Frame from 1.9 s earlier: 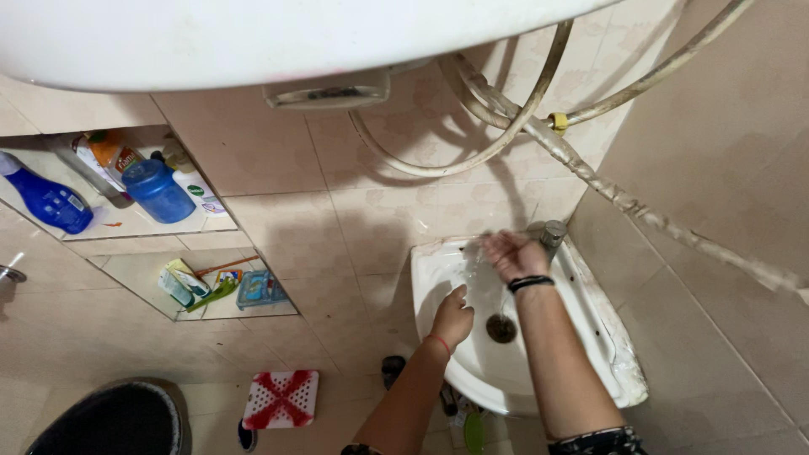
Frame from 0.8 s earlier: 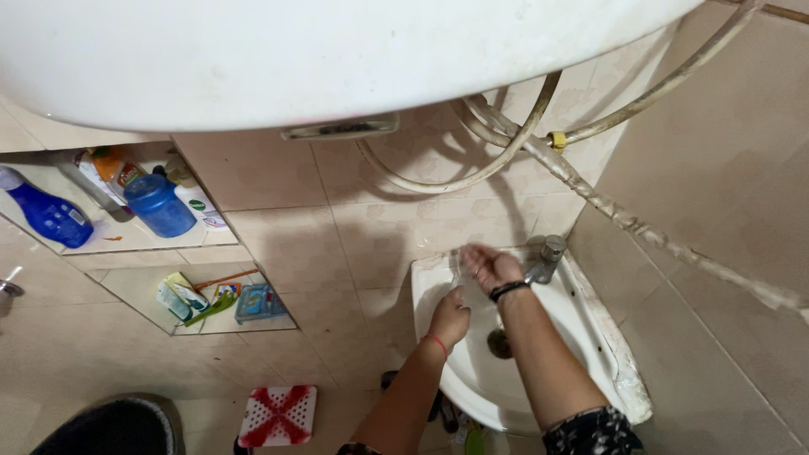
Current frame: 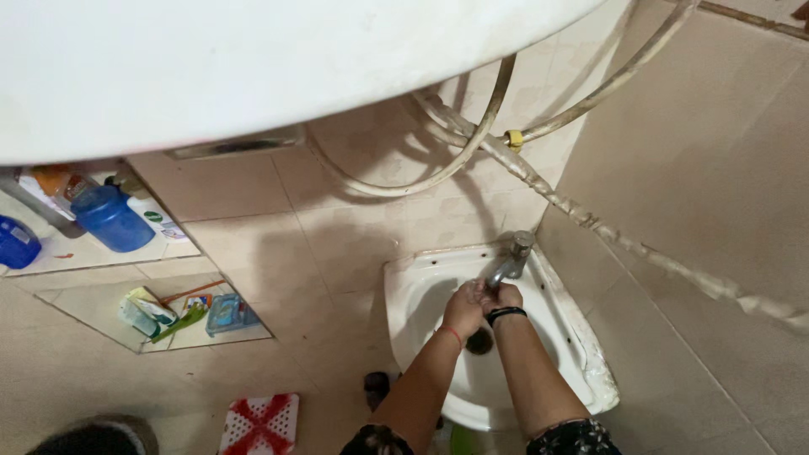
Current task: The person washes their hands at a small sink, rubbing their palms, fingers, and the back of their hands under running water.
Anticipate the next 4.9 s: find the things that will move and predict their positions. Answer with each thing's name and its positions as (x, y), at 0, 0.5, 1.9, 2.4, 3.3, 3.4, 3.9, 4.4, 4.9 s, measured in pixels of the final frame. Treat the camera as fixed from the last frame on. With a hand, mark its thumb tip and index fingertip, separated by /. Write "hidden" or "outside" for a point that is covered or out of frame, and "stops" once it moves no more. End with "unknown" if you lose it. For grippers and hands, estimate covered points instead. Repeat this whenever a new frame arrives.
left hand: (481, 296)/(483, 285) (513, 271)/(518, 262) (494, 294)/(492, 262) (501, 295)/(497, 265) (505, 300)/(493, 265) (504, 304)/(493, 268) (503, 311)/(493, 268) stops
right hand: (493, 279)/(485, 274) (521, 248)/(510, 248) (502, 288)/(496, 258) (507, 291)/(499, 260) (509, 282)/(498, 253) (505, 279)/(498, 256) (509, 285)/(498, 256) (511, 295)/(497, 260) (519, 292)/(512, 256)

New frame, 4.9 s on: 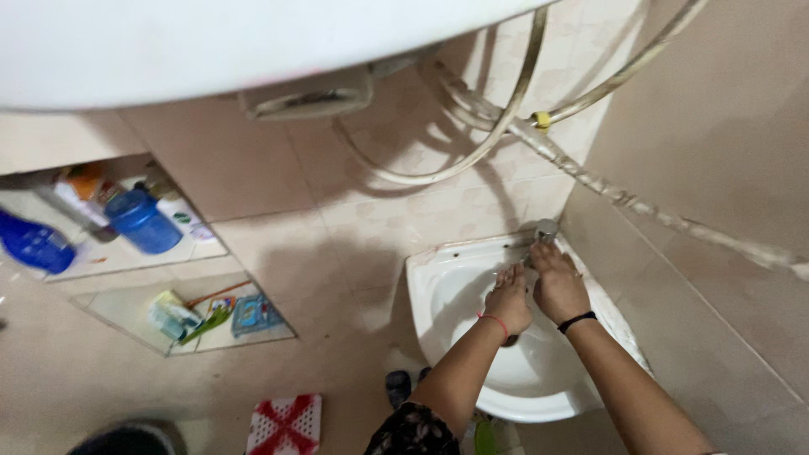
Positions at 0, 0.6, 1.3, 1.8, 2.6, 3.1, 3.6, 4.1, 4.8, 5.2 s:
left hand: (523, 305)/(516, 262) (546, 267)/(538, 228) (551, 264)/(543, 229) (536, 288)/(529, 254) (530, 281)/(531, 257) (530, 278)/(532, 261) (527, 286)/(530, 264) (532, 283)/(531, 262) stops
right hand: (542, 283)/(533, 248) (548, 255)/(545, 225) (552, 255)/(546, 222) (548, 242)/(542, 217) (529, 232)/(538, 227) (535, 237)/(543, 231) (535, 245)/(537, 236) (533, 246)/(541, 234) (538, 243)/(547, 238) (538, 240)/(547, 226)

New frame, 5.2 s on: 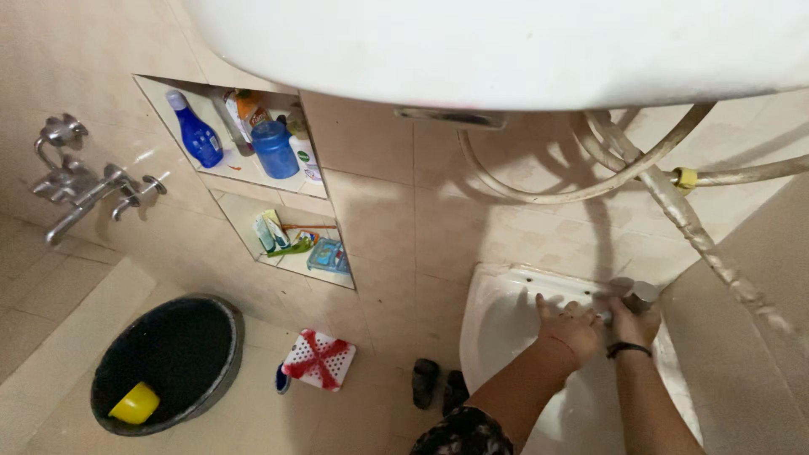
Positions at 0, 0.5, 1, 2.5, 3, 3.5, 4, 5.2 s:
left hand: (586, 335)/(597, 314) (577, 346)/(599, 319) (589, 322)/(594, 314) (574, 343)/(576, 332) (579, 333)/(580, 337) (542, 349)/(543, 347) (494, 325)/(497, 309) (487, 337)/(493, 323)
right hand: (613, 299)/(630, 289) (614, 302)/(633, 297) (615, 296)/(634, 290) (627, 291)/(639, 283) (619, 331)/(631, 327) (571, 313)/(570, 314) (566, 329)/(557, 322) (528, 321)/(516, 320)

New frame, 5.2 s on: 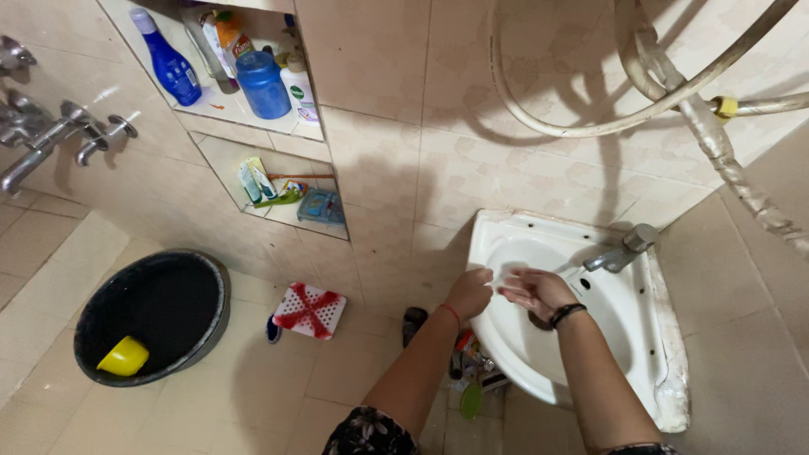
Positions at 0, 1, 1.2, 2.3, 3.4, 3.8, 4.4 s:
left hand: (489, 288)/(493, 275) (527, 336)/(533, 328) (526, 329)/(534, 317) (555, 343)/(563, 320) (542, 296)/(546, 286) (549, 298)/(559, 285) (557, 294)/(569, 281)
right hand: (529, 272)/(516, 271) (576, 327)/(569, 332) (576, 288)/(567, 289) (606, 326)/(595, 321) (579, 290)/(573, 282) (578, 274)/(578, 275) (576, 275)/(573, 271)

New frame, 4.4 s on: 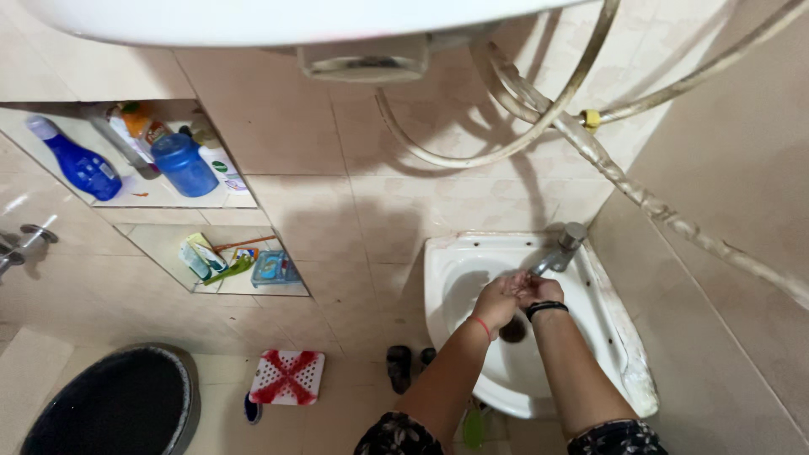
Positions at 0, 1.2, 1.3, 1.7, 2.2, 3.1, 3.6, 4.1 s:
left hand: (515, 293)/(522, 279) (560, 259)/(563, 248) (542, 278)/(549, 261) (521, 298)/(524, 279) (514, 297)/(516, 286) (508, 290)/(516, 279) (520, 282)/(523, 277) (570, 262)/(575, 248)
right hand: (529, 271)/(526, 268) (564, 236)/(562, 231) (563, 235)/(560, 229) (546, 272)/(539, 269) (524, 280)/(518, 278) (522, 271)/(521, 266) (536, 255)/(536, 258) (577, 233)/(577, 229)

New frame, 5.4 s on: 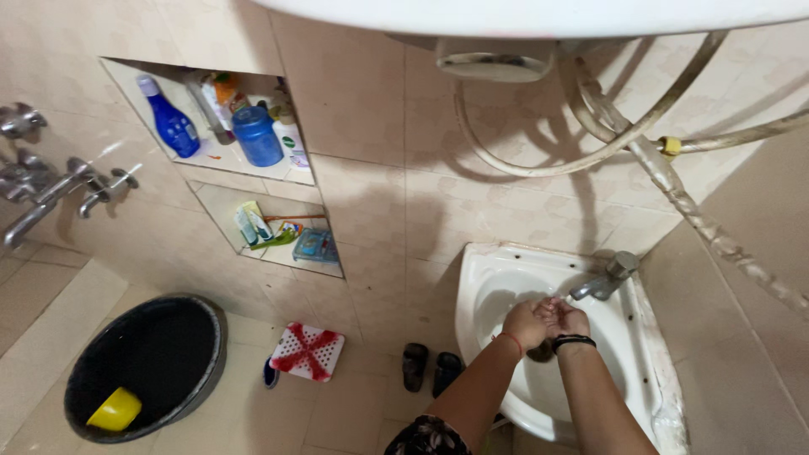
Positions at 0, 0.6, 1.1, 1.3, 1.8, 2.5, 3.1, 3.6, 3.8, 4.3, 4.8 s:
left hand: (549, 317)/(552, 309) (608, 277)/(613, 270) (551, 316)/(559, 303) (545, 325)/(552, 307) (546, 309)/(558, 292) (598, 305)/(594, 296) (573, 301)/(585, 285) (546, 309)/(551, 308) (546, 315)/(549, 308) (526, 319)/(525, 301) (510, 320)/(511, 301)
right hand: (557, 293)/(556, 297) (634, 255)/(630, 252) (603, 271)/(599, 259) (595, 296)/(624, 275) (563, 291)/(559, 290) (611, 274)/(606, 275) (618, 262)/(614, 259) (583, 296)/(579, 293) (560, 299)/(556, 294) (554, 283)/(544, 274) (553, 293)/(549, 288)

